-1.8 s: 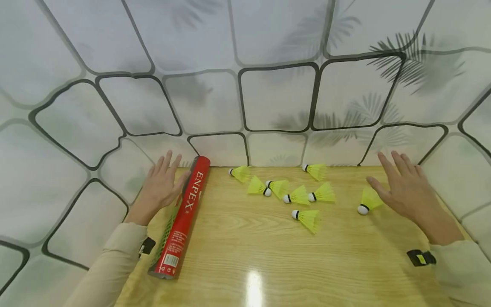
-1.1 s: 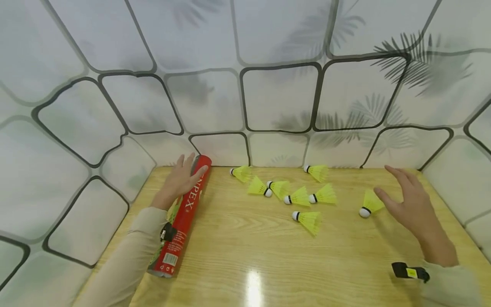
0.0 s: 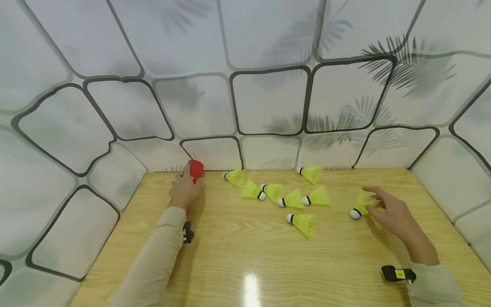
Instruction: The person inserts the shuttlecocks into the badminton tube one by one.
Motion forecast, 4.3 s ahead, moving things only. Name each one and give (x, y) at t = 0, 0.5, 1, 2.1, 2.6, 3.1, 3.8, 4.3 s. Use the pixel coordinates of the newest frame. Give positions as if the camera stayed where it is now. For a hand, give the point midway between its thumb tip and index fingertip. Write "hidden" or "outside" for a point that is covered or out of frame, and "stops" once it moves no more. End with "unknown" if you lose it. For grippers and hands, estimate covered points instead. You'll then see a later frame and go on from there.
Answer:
red shuttlecock tube: (187, 211) (166, 209) (163, 219) (172, 203) (194, 192) (209, 197) (214, 200) (215, 201)
yellow shuttlecock: (362, 206) (362, 207) (361, 204) (345, 179) (333, 162) (311, 162) (270, 172) (267, 174)
left hand: (195, 170) (197, 172) (205, 173) (204, 167) (217, 174) (235, 183) (245, 188) (247, 189)
right hand: (364, 196) (363, 199) (364, 197) (358, 177) (351, 165) (332, 170) (278, 188) (272, 194)

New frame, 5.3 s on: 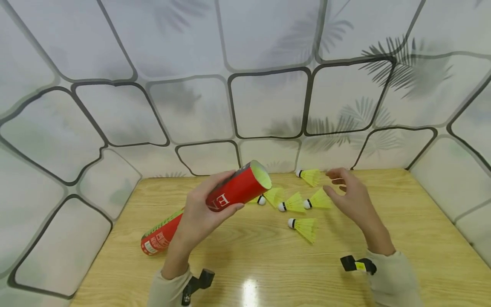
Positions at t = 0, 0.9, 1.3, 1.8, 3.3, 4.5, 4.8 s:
red shuttlecock tube: (207, 207) (208, 208) (208, 208) (211, 208) (222, 213) (214, 212) (211, 211)
yellow shuttlecock: (318, 200) (317, 201) (324, 195) (330, 184) (298, 180) hidden hidden
left hand: (238, 190) (240, 191) (239, 191) (242, 192) (258, 199) (251, 195) (246, 193)
right hand: (324, 180) (321, 196) (327, 190) (332, 182) (307, 188) (306, 190) (312, 211)

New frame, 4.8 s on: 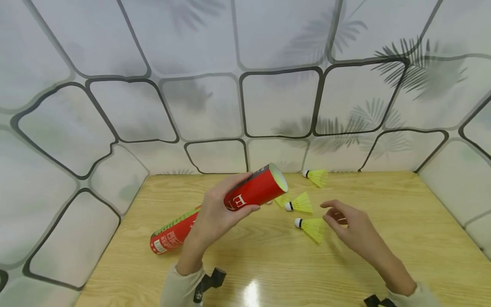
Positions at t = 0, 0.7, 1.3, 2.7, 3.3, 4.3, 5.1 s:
yellow shuttlecock: (310, 227) (307, 221) (312, 192) (288, 179) (282, 180) hidden hidden
right hand: (320, 211) (311, 219) (322, 188) (295, 187) (286, 190) (302, 180) (314, 180)

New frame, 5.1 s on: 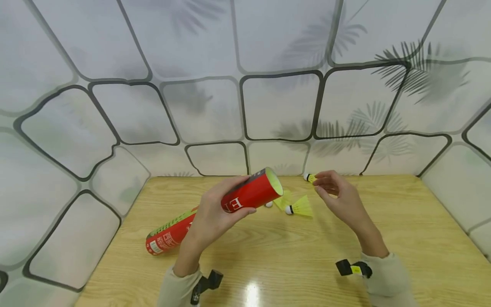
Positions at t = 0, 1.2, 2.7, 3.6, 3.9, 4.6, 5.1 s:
yellow shuttlecock: (300, 207) (304, 206) (324, 179) (302, 181) (293, 181) (287, 183) (284, 183)
right hand: (314, 183) (306, 202) (332, 180) (311, 186) (302, 188) (287, 195) (284, 196)

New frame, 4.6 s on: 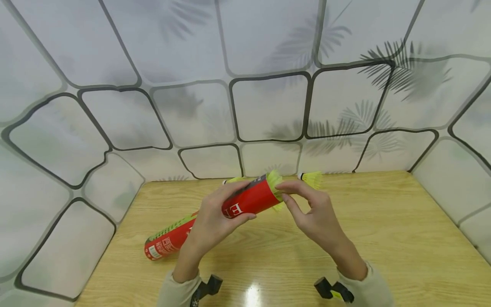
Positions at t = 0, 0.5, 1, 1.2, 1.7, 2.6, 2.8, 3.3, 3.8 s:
red shuttlecock tube: (216, 215) (216, 216) (216, 215) (215, 214) (206, 214) (205, 215) (205, 215) (206, 215) hidden
left hand: (253, 199) (253, 200) (254, 200) (252, 199) (244, 195) stops
right hand: (279, 194) (276, 196) (276, 195) (281, 188) (315, 171) (310, 178) (310, 179) (317, 177) (321, 168)

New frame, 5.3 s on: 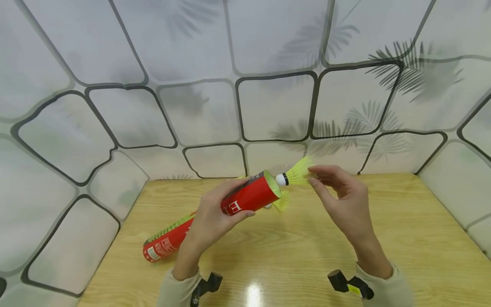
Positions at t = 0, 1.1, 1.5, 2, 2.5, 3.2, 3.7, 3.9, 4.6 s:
red shuttlecock tube: (215, 214) (216, 214) (215, 214) (215, 214) (205, 214) (195, 212) (196, 212) (196, 212) (201, 213)
yellow shuttlecock: (295, 174) (275, 180) (271, 180) hidden hidden hidden hidden hidden hidden
yellow shuttlecock: (281, 202) (281, 202) (281, 202) (281, 202) (281, 202) (274, 199) (276, 198) (278, 195) (292, 183)
left hand: (252, 197) (254, 198) (254, 198) (254, 198) (241, 192) (230, 188) (231, 188) (231, 188) (238, 191)
right hand: (310, 177) (277, 194) (274, 195) (275, 191) (295, 180) (280, 198) (281, 199) (286, 195) (301, 180)

